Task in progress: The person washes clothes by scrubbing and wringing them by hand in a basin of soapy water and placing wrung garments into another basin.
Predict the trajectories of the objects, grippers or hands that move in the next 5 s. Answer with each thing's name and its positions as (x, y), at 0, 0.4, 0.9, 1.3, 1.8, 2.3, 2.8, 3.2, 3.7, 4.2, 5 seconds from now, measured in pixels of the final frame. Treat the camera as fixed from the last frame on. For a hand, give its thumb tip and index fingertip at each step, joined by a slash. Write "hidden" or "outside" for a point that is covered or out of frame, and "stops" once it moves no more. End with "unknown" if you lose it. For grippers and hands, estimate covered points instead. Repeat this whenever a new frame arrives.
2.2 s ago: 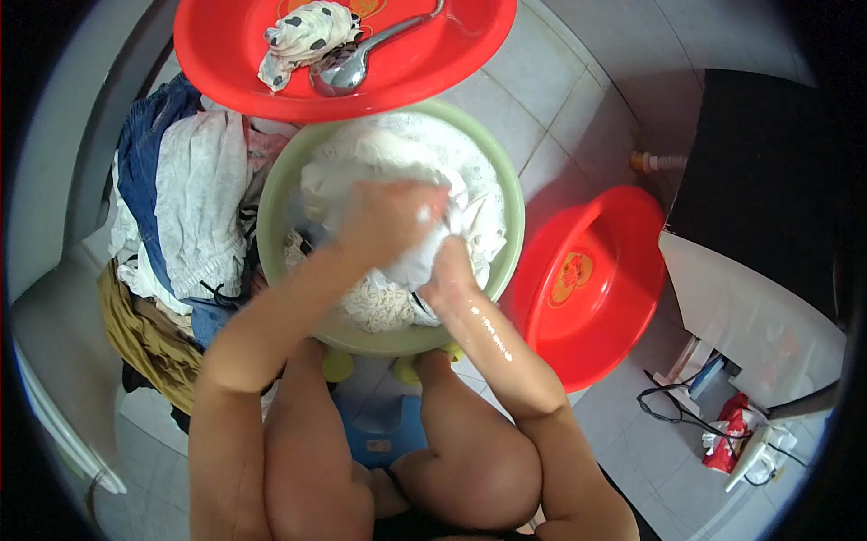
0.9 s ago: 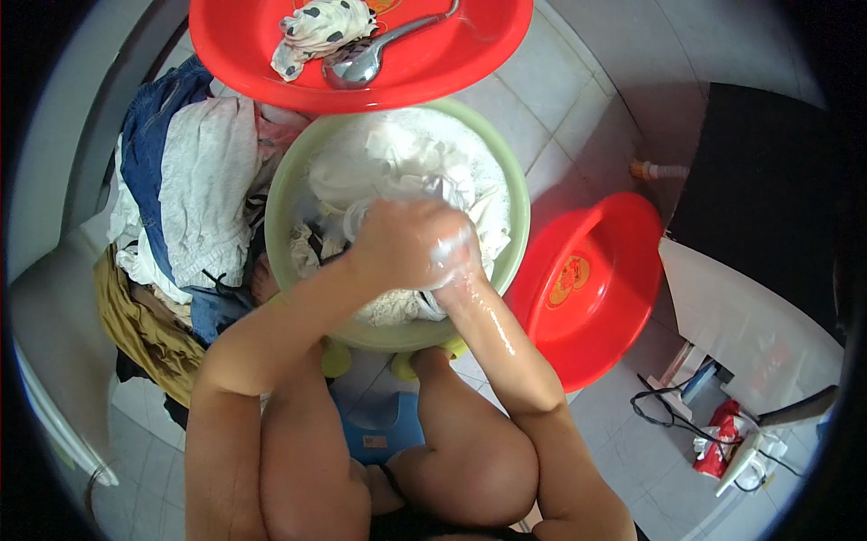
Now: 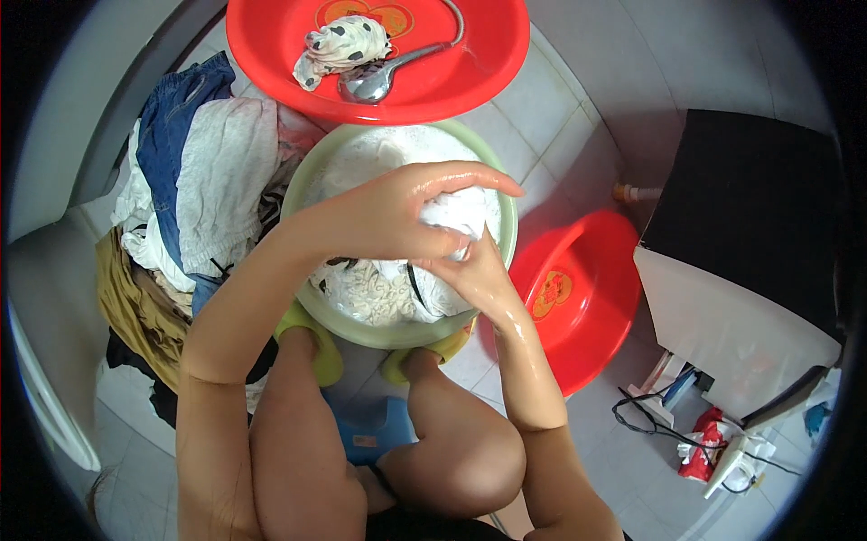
white T-shirt with black lettering: (454, 216) (473, 237) (437, 221) (428, 231) (436, 244) (406, 249) (423, 245) (404, 256) (416, 246) (411, 249) (401, 234)
left hand: (443, 243)/(500, 193) (396, 232)/(401, 183) (365, 159)/(385, 157) (409, 234)/(422, 208) (391, 214)/(411, 209) (389, 212)/(380, 199) (400, 209)/(401, 196) (440, 235)/(442, 232) (415, 190)/(407, 187) (378, 215)/(370, 206) (444, 240)/(442, 234)
right hand: (411, 257)/(435, 219) (539, 233)/(510, 209) (523, 256)/(511, 251) (430, 247)/(435, 205) (519, 221)/(492, 217) (415, 219)/(420, 203) (461, 204)/(446, 205) (409, 203)/(389, 202) (442, 192)/(431, 203) (417, 218)/(420, 205) (426, 212)/(408, 207)

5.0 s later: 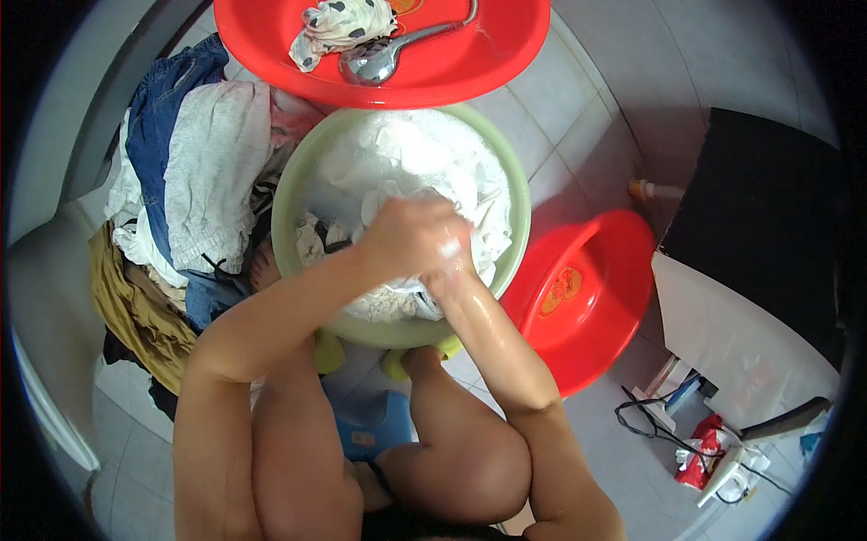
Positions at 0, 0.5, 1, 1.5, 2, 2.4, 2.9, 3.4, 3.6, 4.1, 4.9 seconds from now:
white T-shirt with black lettering: (406, 230) (401, 237) (419, 224) (428, 252) (413, 241) (401, 228) (415, 224) (412, 246) (419, 236) (423, 254) (501, 266)
left hand: (453, 240)/(451, 233) (392, 200)/(389, 178) (452, 268)/(442, 248) (438, 250)/(432, 240) (403, 192)/(398, 179) (461, 255)/(457, 245) (479, 277)/(480, 273) (403, 202)/(402, 180) (378, 194)/(369, 175) (463, 228)/(461, 221) (417, 234)/(435, 226)
right hand: (434, 206)/(414, 200) (410, 213)/(418, 183) (435, 183)/(413, 185) (448, 189)/(437, 207) (419, 206)/(427, 198) (420, 176)/(405, 181) (439, 209)/(419, 205) (420, 202)/(427, 186) (411, 204)/(420, 190) (452, 200)/(422, 195) (568, 343)/(554, 243)

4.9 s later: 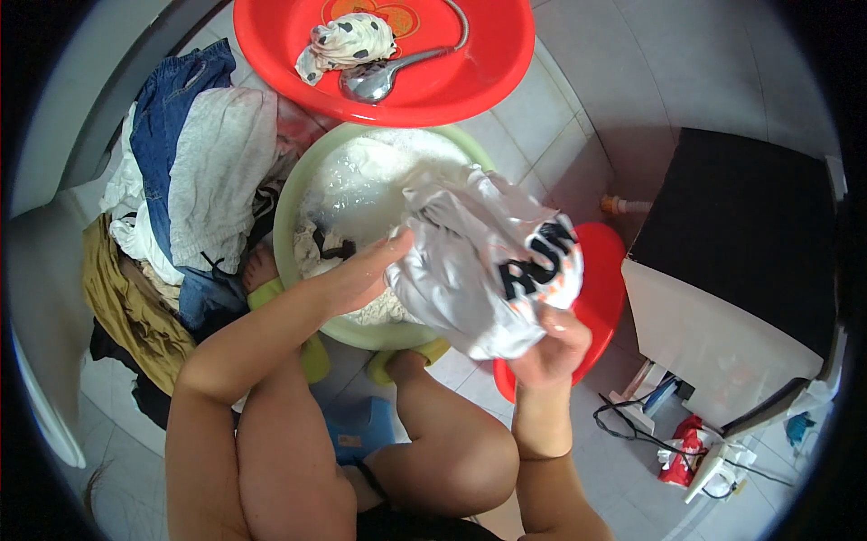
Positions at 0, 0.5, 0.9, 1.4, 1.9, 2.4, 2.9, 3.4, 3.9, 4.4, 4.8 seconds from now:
white T-shirt with black lettering: (485, 264) (390, 256) (417, 232) (369, 244) (383, 231) (388, 247) (404, 245) (402, 245) (390, 249) (405, 254) (405, 252)
left hand: (408, 237)/(424, 232) (352, 277)/(367, 228) (337, 219)/(338, 180) (360, 225)/(365, 214) (442, 266)/(428, 263) (400, 212)/(393, 200) (409, 222)/(408, 199) (413, 188)/(402, 178) (388, 215)/(392, 203) (422, 264)/(424, 246) (394, 238)/(409, 219)
right hand: (547, 324)/(531, 241) (421, 234)/(414, 191) (487, 253)/(495, 247) (391, 228)/(400, 210) (408, 191)/(386, 202) (417, 213)/(422, 205) (426, 208)/(423, 204) (439, 204)/(414, 211) (407, 223)/(411, 219) (412, 192)/(390, 205) (458, 209)/(447, 221)

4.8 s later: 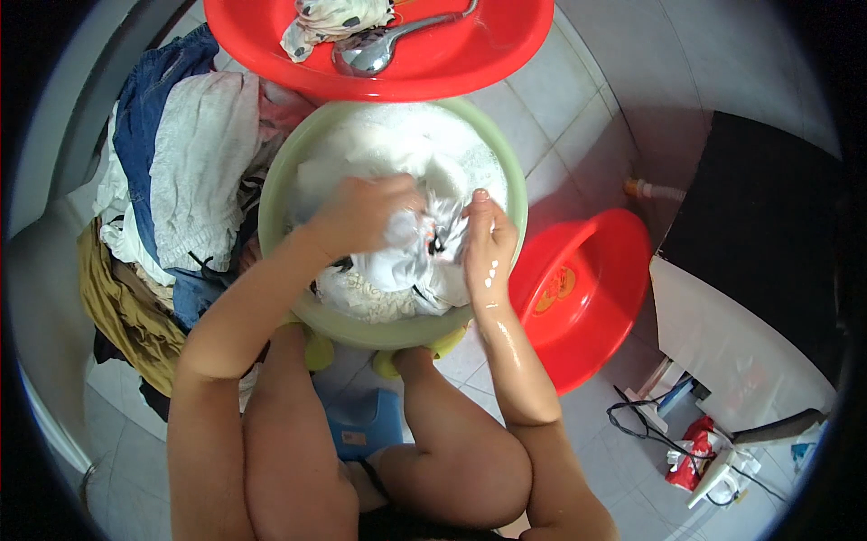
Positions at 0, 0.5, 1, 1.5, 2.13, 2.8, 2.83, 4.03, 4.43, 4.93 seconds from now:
white T-shirt with black lettering: (410, 246) (362, 249) (426, 228) (407, 233) (419, 247) (413, 248) (413, 248) (413, 250) (396, 261) (441, 238)
left hand: (397, 231)/(413, 210) (339, 223)/(333, 206) (406, 213)/(408, 188) (383, 198)/(399, 179) (430, 240)/(427, 231) (395, 264)/(420, 214) (391, 265)/(416, 219) (431, 218)/(429, 200) (444, 215)/(440, 211) (408, 223)/(418, 201)
right hand: (471, 198)/(458, 210) (374, 215)/(386, 194) (437, 228)/(450, 198) (429, 216)/(445, 186) (415, 182)/(394, 190) (462, 244)/(450, 205) (468, 243)/(454, 204) (436, 182)/(417, 176) (426, 214)/(406, 215) (482, 245)/(477, 237)

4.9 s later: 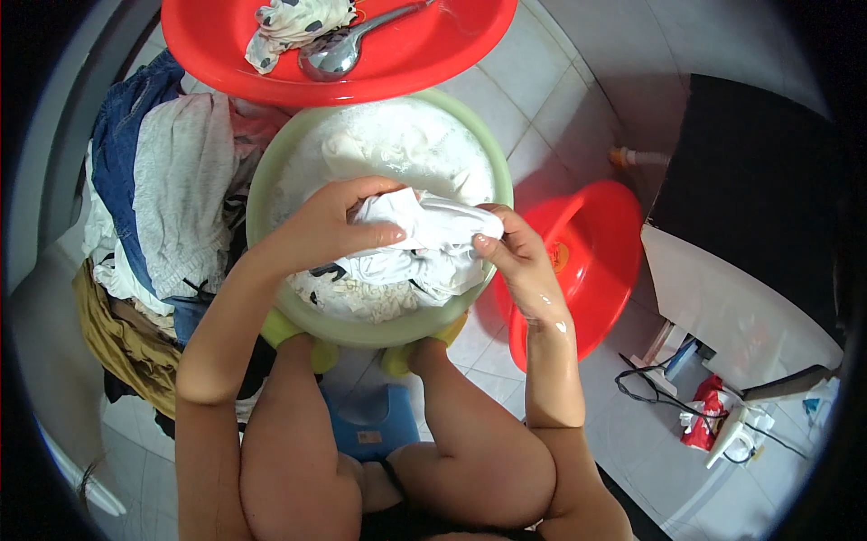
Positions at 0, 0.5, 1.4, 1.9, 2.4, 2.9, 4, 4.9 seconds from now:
white T-shirt with black lettering: (427, 233) (384, 228) (436, 254) (385, 228) (377, 216) (384, 228) (382, 240) (396, 230)
left hand: (392, 223)/(399, 198) (382, 195)/(386, 176) (352, 216)/(367, 200) (373, 188)/(373, 173) (428, 225)/(426, 210) (444, 254)/(433, 256) (419, 189)/(408, 186) (384, 169)/(382, 163)
right hand: (469, 235)/(462, 226) (397, 263)/(411, 210) (506, 244)/(475, 206) (406, 197)/(416, 171) (408, 167)/(389, 171) (415, 198)/(392, 200) (396, 184)/(374, 195) (414, 185)/(409, 184)

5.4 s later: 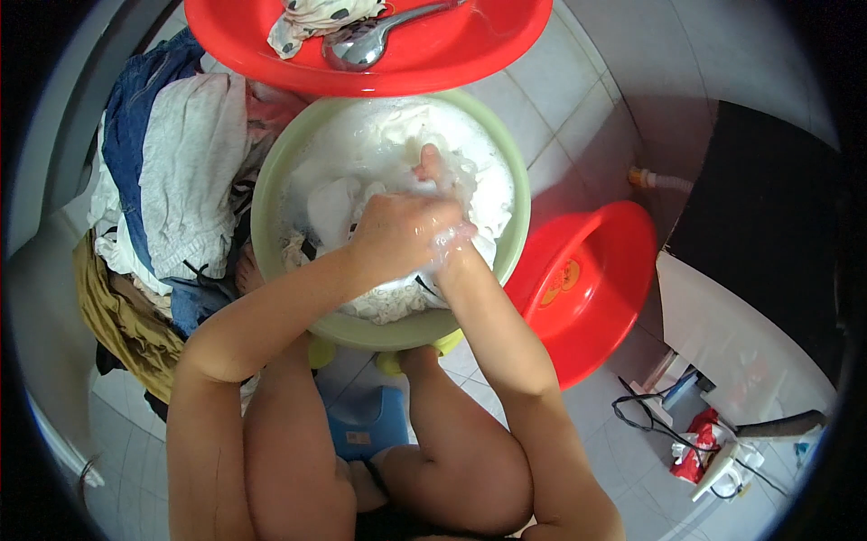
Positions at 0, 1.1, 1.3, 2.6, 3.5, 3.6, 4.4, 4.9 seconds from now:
white T-shirt with black lettering: (386, 230) (413, 232) (419, 229) (388, 217) (388, 233) (382, 228) (378, 224) (400, 220)
left hand: (457, 226)/(455, 210) (416, 161)/(407, 164) (384, 172)/(383, 163) (455, 246)/(440, 237) (399, 192)/(391, 178) (387, 191)/(382, 179) (466, 247)/(453, 243) (386, 222)/(386, 163)
right hand: (440, 169)/(417, 159) (446, 183)/(426, 187) (461, 222)/(474, 163) (416, 191)/(402, 172) (427, 200)/(437, 177) (418, 196)/(427, 180) (433, 208)/(405, 203) (421, 219)/(445, 176)

